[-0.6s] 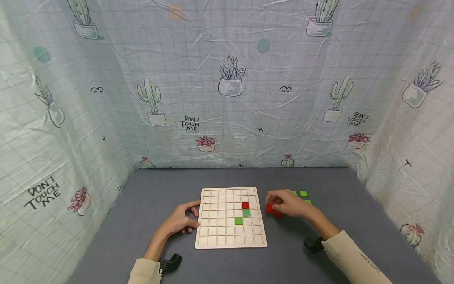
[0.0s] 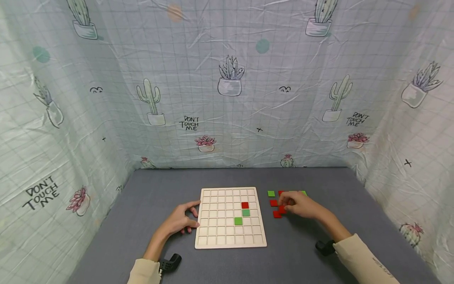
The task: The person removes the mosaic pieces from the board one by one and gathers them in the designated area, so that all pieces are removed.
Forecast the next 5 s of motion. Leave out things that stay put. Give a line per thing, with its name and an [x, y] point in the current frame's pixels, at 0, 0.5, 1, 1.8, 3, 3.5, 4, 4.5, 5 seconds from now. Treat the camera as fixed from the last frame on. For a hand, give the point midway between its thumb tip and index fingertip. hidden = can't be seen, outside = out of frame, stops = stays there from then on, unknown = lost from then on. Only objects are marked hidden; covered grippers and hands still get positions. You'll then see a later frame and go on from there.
right hand: [281, 208] [287, 209] [288, 211] [287, 212] [287, 213] [286, 215] [286, 213] [272, 207] [253, 205]

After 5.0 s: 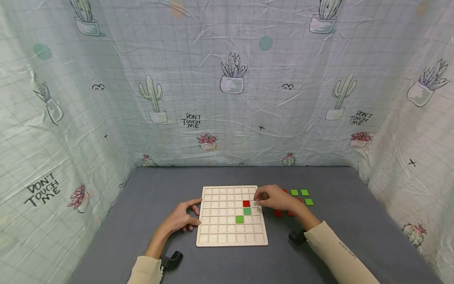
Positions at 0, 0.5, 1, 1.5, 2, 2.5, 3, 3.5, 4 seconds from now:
lime green square tile: [240, 219] [240, 219] [240, 220] [239, 220] [239, 220] [240, 220] [240, 220] [241, 219] [254, 214]
right hand: [255, 203] [240, 212] [237, 219] [237, 221] [238, 221] [238, 221] [239, 218] [239, 217] [253, 212]

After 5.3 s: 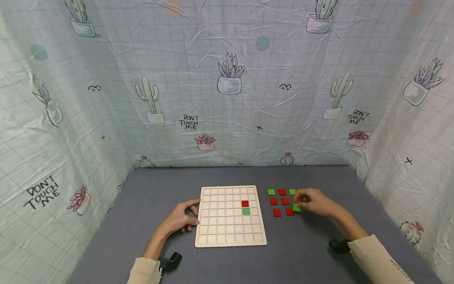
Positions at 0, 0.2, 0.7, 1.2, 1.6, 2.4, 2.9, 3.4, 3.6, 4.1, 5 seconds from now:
right hand: [295, 205] [299, 206] [301, 209] [299, 211] [299, 211] [299, 211] [299, 211] [298, 211] [294, 208] [271, 199] [246, 203]

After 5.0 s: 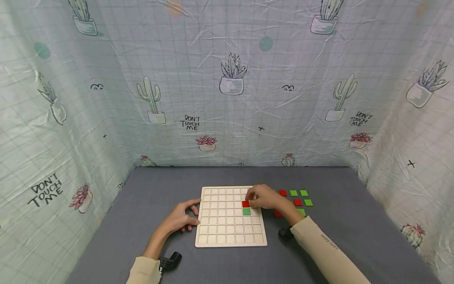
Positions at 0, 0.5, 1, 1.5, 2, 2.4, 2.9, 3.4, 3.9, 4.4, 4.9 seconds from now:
red square tile: [245, 204] [246, 204] [245, 204] [246, 204] [245, 204] [245, 204] [247, 204] [258, 202] [274, 199] [288, 201] [301, 204]
right hand: [247, 203] [246, 204] [246, 204] [246, 203] [246, 203] [245, 203] [246, 203] [257, 202] [274, 200] [289, 201] [301, 203]

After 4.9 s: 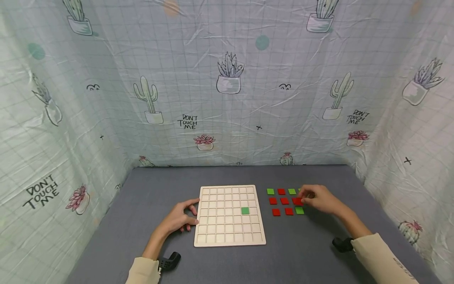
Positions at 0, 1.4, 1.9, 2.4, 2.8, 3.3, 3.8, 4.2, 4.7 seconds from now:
red square tile: [299, 202] [311, 210] stops
right hand: [299, 201] [311, 210] [310, 210] [310, 211] [309, 209] [293, 202] [269, 200] [254, 202] [245, 207]

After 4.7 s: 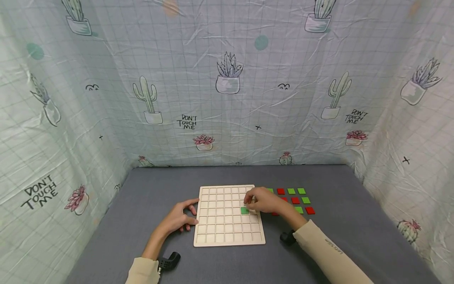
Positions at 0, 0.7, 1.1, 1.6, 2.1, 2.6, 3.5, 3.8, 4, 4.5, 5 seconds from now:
emerald green square tile: [245, 211] [245, 211] [244, 210] [245, 210] [258, 212] [278, 222] stops
right hand: [245, 207] [243, 212] [242, 210] [243, 209] [257, 211] [277, 221] [280, 224] stops

